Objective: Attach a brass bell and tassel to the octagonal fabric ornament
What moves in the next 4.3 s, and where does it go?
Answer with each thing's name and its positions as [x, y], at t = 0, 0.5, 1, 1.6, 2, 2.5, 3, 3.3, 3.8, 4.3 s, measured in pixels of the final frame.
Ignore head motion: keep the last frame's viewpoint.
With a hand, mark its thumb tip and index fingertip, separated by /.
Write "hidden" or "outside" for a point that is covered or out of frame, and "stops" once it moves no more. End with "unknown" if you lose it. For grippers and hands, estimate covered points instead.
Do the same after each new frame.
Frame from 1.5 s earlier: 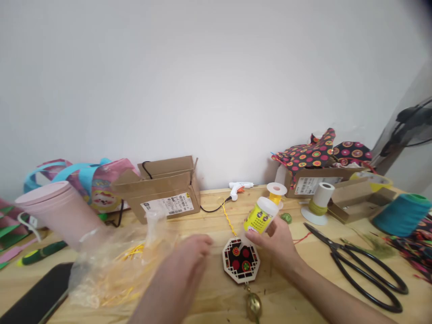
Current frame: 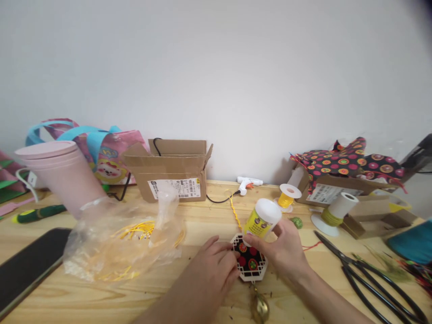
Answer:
glue bottle with yellow label: [261, 221] [262, 221] [281, 206] [290, 203] [289, 203] [292, 203] [290, 206] [293, 205] [291, 205] [275, 220]
left hand: [238, 268]/[244, 266] [238, 268]/[244, 267] [236, 260]/[242, 262] [240, 243]/[249, 242] [236, 256]/[244, 244] [243, 261]/[251, 246] [156, 254]/[160, 246] [127, 243]/[132, 249] [129, 230]/[131, 241] unknown
right hand: [246, 234]/[253, 227] [246, 234]/[253, 227] [266, 213]/[269, 209] [278, 207]/[279, 204] [278, 207]/[279, 204] [280, 207]/[281, 204] [281, 207]/[280, 204] [282, 206]/[282, 203] [282, 207]/[281, 205] [264, 234]/[267, 223]

